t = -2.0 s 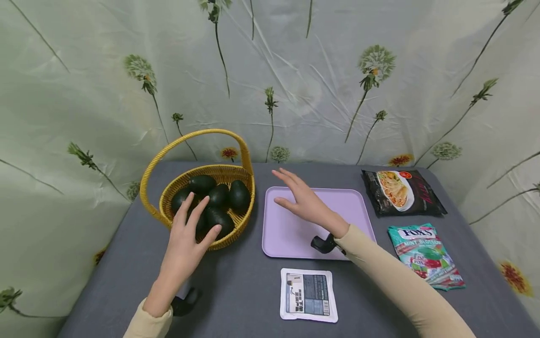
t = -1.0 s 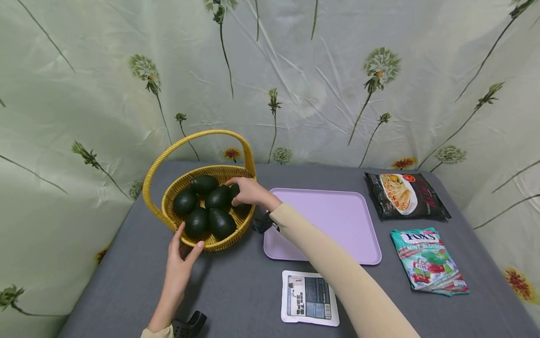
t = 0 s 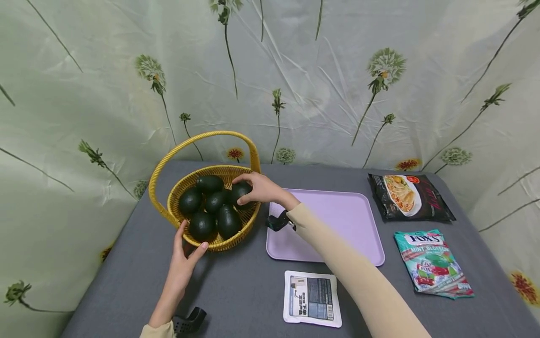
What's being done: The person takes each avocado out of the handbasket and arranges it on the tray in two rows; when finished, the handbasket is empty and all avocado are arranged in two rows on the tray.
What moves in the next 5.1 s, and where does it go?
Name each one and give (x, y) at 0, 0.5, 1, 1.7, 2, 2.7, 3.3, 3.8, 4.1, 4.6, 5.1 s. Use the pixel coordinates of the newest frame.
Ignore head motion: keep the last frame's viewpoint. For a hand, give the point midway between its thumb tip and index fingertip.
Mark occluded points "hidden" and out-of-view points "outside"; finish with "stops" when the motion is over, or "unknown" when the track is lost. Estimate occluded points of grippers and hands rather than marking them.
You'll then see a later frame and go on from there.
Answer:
dark green avocado: (242, 193) (284, 193) (284, 202) stops
dark green avocado: (216, 202) (216, 202) (216, 202) (216, 202) (216, 202) (216, 202) (220, 204) (220, 198) (237, 190) (305, 188) (324, 205)
right hand: (232, 193) (276, 188) (279, 196) (280, 197) (284, 188) (225, 194) (212, 203) (212, 198) (229, 188) (299, 186) (320, 201)

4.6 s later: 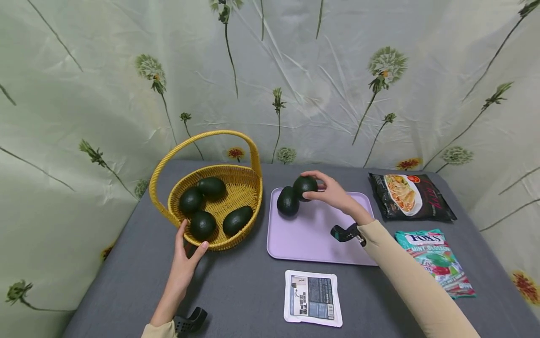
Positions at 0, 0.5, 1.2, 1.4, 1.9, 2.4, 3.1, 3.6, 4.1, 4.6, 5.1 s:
dark green avocado: (305, 188) (325, 204) stops
right hand: (300, 186) (321, 201) (319, 201) (318, 200) (319, 201) (322, 196) (317, 199) (320, 193) (284, 186) (231, 204) (219, 217)

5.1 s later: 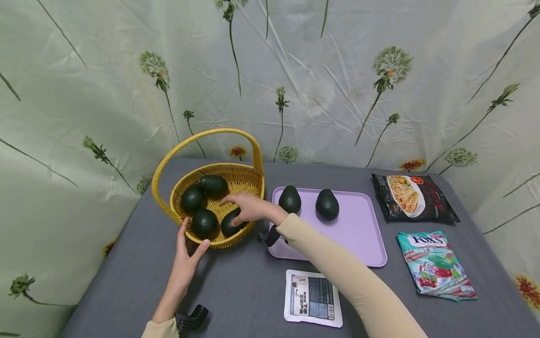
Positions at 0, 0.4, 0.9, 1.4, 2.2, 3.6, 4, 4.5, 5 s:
dark green avocado: (234, 223) (230, 222) (229, 221) (250, 195) (362, 201) (366, 210) stops
right hand: (221, 215) (219, 213) (215, 219) (241, 191) (356, 195) (355, 203) (357, 202) (359, 196) (307, 182)

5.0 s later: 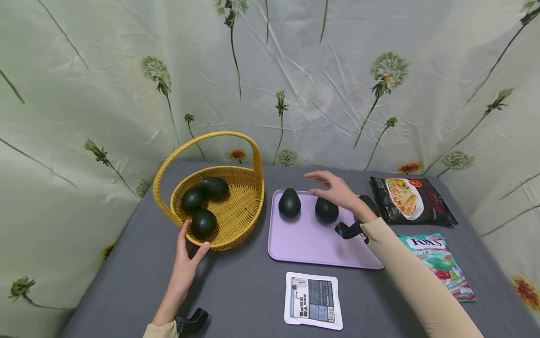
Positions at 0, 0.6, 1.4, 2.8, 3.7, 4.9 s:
dark green avocado: (214, 188) (214, 188) (212, 185) (261, 196) (288, 238) (284, 241)
right hand: (306, 184) (217, 186) (207, 196) (252, 193) (280, 235) (277, 234)

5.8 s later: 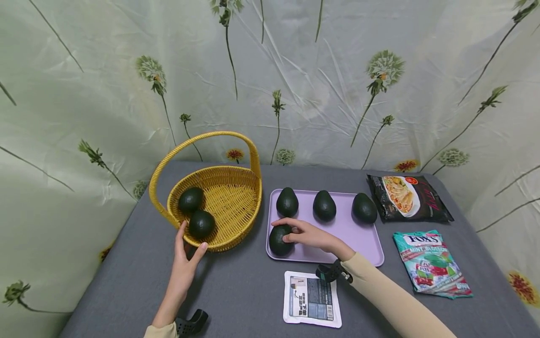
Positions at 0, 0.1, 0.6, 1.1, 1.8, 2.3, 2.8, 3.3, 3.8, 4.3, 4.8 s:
dark green avocado: (202, 224) (202, 224) (202, 224) (202, 224) (201, 225) (207, 224) (245, 202) (312, 219) (326, 241) stops
right hand: (275, 233) (275, 232) (283, 219) (253, 206) (191, 220) (192, 226) (234, 199) (304, 215) (319, 236) (322, 234) (326, 220)

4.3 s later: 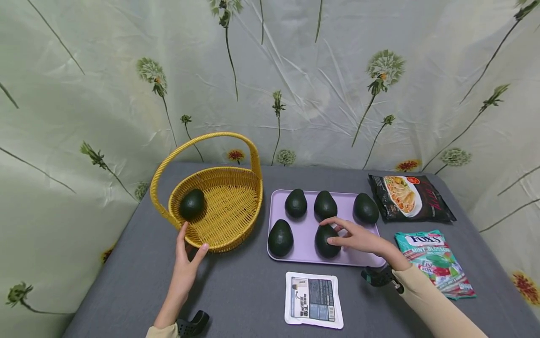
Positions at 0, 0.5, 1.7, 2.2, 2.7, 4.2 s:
dark green avocado: (295, 204) (295, 204) (282, 202) stops
right hand: (323, 235) (327, 221) (278, 201) (276, 200) (278, 190) (182, 207)

